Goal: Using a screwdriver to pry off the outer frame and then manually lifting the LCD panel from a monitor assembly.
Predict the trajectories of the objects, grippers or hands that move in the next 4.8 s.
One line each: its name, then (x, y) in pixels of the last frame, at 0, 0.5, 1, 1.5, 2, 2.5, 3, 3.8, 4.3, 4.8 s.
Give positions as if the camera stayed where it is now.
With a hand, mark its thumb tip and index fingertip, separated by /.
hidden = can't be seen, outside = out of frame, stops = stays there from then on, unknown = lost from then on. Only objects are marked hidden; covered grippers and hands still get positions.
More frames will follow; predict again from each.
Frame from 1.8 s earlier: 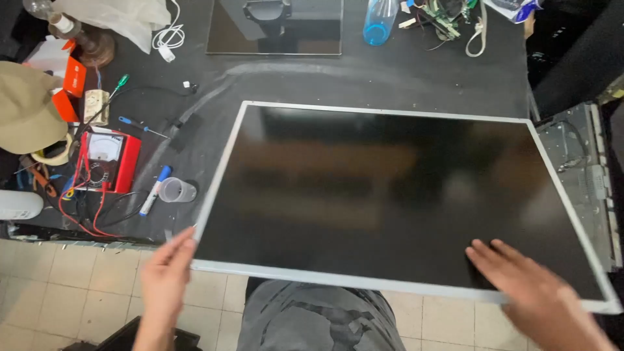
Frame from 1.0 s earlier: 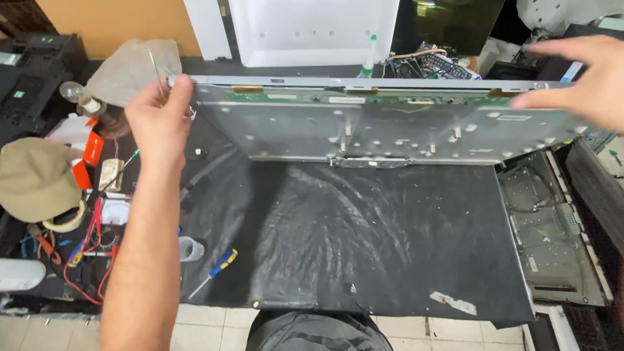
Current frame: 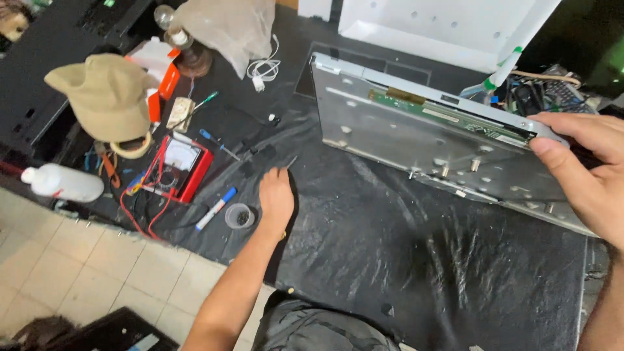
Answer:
silver-framed LCD panel: (463, 151) (478, 194) (433, 287) (417, 262) (419, 270) stops
blue screwdriver with yellow accents: (283, 235) (285, 254) (187, 319) outside outside outside outside outside outside outside
left hand: (283, 181)/(284, 172) (279, 248)/(277, 233) (195, 274)/(171, 275) outside (320, 343)/(315, 338) (321, 345)/(317, 338) (323, 341)/(329, 350) (320, 336)/(326, 345) (326, 343)/(322, 345) (315, 333)/outside
right hand: (539, 139)/(537, 118) (497, 213)/(501, 198) (358, 337)/(357, 325) (349, 322)/(346, 305) (330, 320)/(324, 311) (330, 320)/(324, 310) (330, 326)/(322, 312) (341, 314)/(332, 307) (334, 322)/(328, 308) (329, 323)/(322, 308)

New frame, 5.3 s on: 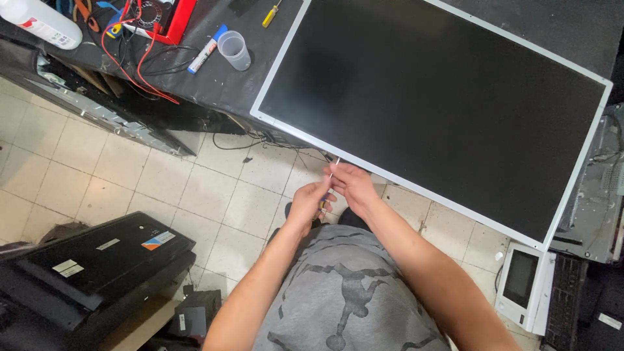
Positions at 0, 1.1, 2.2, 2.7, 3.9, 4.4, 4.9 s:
blue screwdriver with yellow accents: (327, 189) (281, 232) (269, 243) (305, 197) (324, 184) (323, 187) (287, 215)
left hand: (330, 176)/(332, 188) (278, 225)/(284, 236) (268, 236)/(274, 248) (311, 203)/(302, 194) (330, 189)/(321, 185) (317, 179)/(326, 193) (285, 203)/(295, 218)
right hand: (330, 165)/(330, 166) (339, 160)/(335, 157) (339, 160)/(336, 159) (340, 165)/(339, 159) (345, 163)/(339, 157) (335, 160)/(331, 157) (336, 159)/(333, 161)

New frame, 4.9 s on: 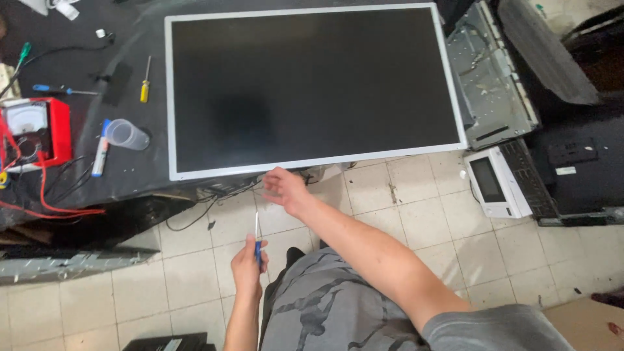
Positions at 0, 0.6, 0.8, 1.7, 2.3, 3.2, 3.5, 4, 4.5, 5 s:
blue screwdriver with yellow accents: (257, 244) (251, 257) (251, 257) (252, 256) (253, 256) (252, 255) (253, 256) (268, 207) (273, 201) (280, 201)
left hand: (248, 234)/(267, 243) (242, 249)/(260, 260) (242, 250)/(261, 260) (244, 252)/(261, 257) (244, 250)/(261, 256) (244, 249)/(261, 255) (244, 251)/(260, 257) (275, 208)/(268, 206) (278, 201)/(273, 202) (271, 198)/(285, 201)

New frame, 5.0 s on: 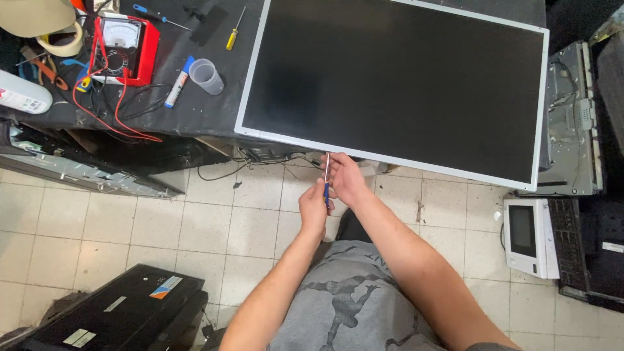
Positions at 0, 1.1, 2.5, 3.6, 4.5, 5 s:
blue screwdriver with yellow accents: (327, 184) (322, 183) (301, 203) (417, 202) (419, 203) (424, 200)
left hand: (319, 180)/(332, 187) (314, 179)/(323, 189) (294, 195)/(303, 204) (423, 206)/(414, 205) (427, 205)/(416, 204) (431, 199)/(423, 201)
right hand: (331, 154)/(325, 155) (330, 154)/(319, 156) (331, 157)/(329, 159) (435, 180)/(425, 178) stops

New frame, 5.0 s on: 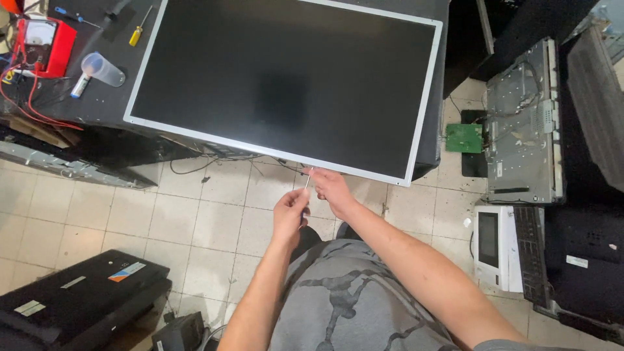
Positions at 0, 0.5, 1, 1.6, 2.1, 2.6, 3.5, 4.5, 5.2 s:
blue screwdriver with yellow accents: (304, 192) (304, 193) (307, 199) (305, 197) (304, 202) (305, 197) (289, 215) (264, 220) (261, 222)
left hand: (307, 190)/(307, 193) (314, 194)/(303, 193) (305, 186)/(316, 192) (302, 185)/(316, 197) (312, 192)/(310, 197) (315, 195)/(307, 195) (290, 205)/(293, 214) (266, 214)/(268, 223) (263, 216)/(264, 224)
right hand: (309, 172)/(306, 171) (317, 164)/(313, 172) (319, 162)/(315, 171) (320, 161)/(316, 171) (309, 176)/(304, 177) (304, 174)/(312, 184) (308, 166)/(315, 172) (314, 168)/(324, 183) (318, 173)/(324, 183)

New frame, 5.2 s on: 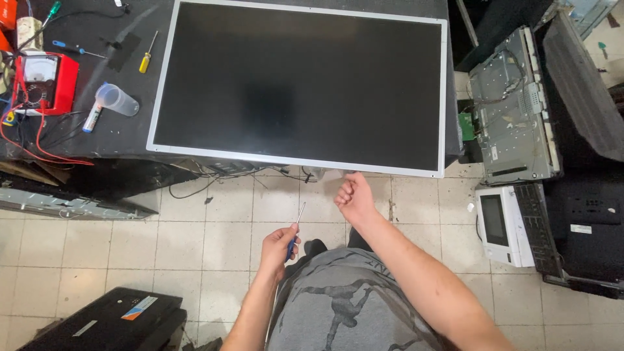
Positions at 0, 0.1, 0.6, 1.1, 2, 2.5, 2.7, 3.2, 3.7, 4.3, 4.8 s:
blue screwdriver with yellow accents: (294, 231) (295, 232) (315, 220) (438, 213) (467, 162) (460, 121) (460, 101) (466, 97) (486, 171) (431, 262) (332, 265)
left hand: (296, 225)/(297, 233) (296, 224)/(298, 233) (315, 209)/(319, 217) (439, 203)/(432, 202) (473, 159)/(464, 162) (465, 115)/(458, 121) (463, 95)/(457, 102) (472, 89)/(463, 100) (478, 167)/(471, 173) (428, 256)/(428, 260) (327, 259)/(329, 263)
right hand: (345, 175)/(352, 184) (349, 182)/(350, 187) (383, 209)/(376, 206) (438, 186)/(434, 194) (448, 155)/(438, 158) (440, 117)/(431, 122) (441, 94)/(433, 100) (434, 66)/(427, 76) (433, 64)/(436, 69) (441, 38)/(444, 42) (329, 84)/(341, 90)

